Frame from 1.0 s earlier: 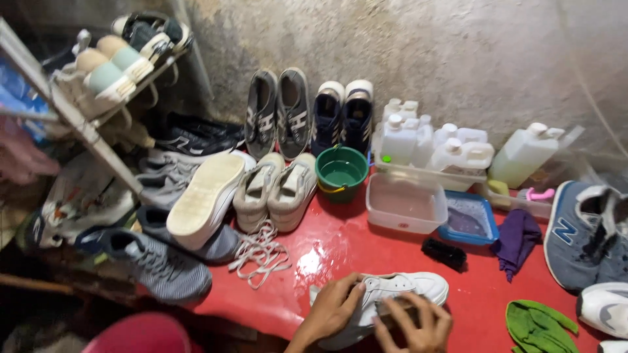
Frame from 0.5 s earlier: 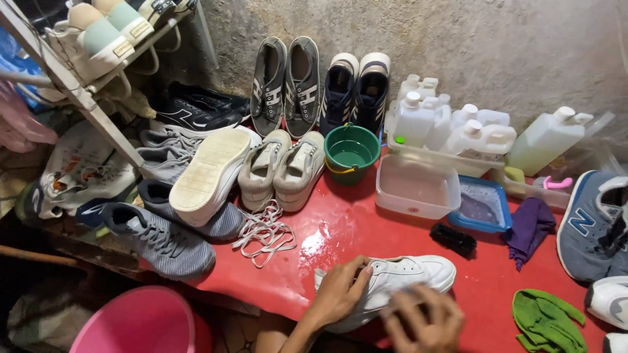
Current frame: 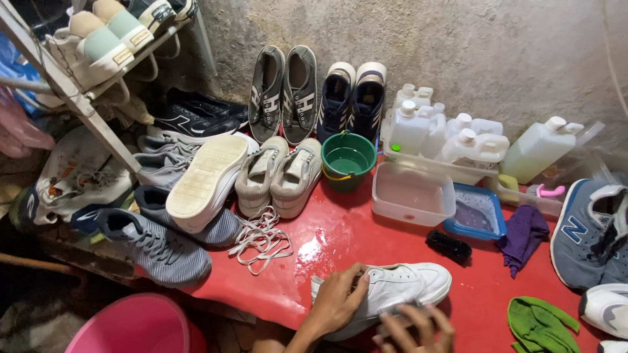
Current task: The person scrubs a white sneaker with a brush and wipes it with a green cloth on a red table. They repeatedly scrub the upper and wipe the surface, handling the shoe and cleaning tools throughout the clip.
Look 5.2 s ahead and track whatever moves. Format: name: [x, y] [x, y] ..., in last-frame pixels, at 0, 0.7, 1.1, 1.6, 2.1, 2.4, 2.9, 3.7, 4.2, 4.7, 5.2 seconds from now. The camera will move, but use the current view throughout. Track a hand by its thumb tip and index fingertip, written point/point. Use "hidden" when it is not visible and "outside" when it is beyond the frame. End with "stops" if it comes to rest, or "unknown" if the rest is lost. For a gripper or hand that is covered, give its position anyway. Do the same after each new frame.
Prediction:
wooden scrub brush: [400, 322] [445, 293] [410, 300] [432, 299] [426, 288] [418, 287] [398, 299] [393, 302] [390, 300] [392, 300] [450, 290]
left hand: [369, 277]/[366, 280] [376, 280]/[378, 273] [380, 289]/[378, 281] [379, 289]/[376, 285] [373, 281]/[374, 279] [374, 278]/[376, 278] [369, 280]/[370, 283] [372, 278]/[369, 287] stops
right hand: [378, 330]/[384, 313] [425, 294]/[441, 280] [388, 311]/[395, 295] [414, 295]/[422, 281] [404, 298]/[425, 275] [399, 296]/[411, 273] [387, 307]/[376, 295] [379, 311]/[381, 302] [399, 316]/[397, 301] [399, 313]/[395, 302] [420, 301]/[459, 279]

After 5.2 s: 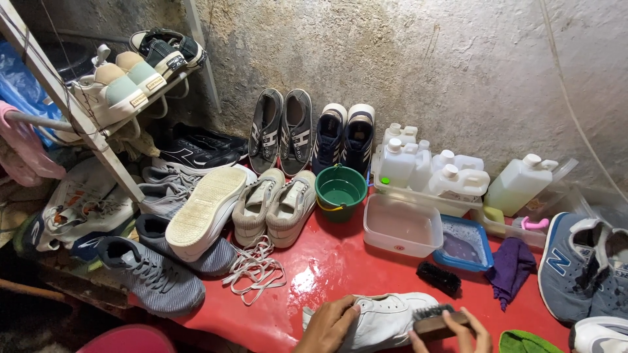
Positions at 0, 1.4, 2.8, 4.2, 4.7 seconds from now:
white laceless sneaker: [374, 321] [373, 320] [364, 311] [368, 319] [376, 322]
wooden scrub brush: [439, 322] [414, 325] [373, 324] [360, 344] [379, 346]
left hand: [359, 306]/[356, 317] [360, 308]/[362, 308] [338, 285]/[361, 293] [346, 306]/[364, 303] [362, 318]/[366, 313]
right hand: [410, 333]/[447, 311] [390, 339]/[411, 310] [359, 346]/[371, 314] [360, 351]/[352, 334] outside/[372, 333]

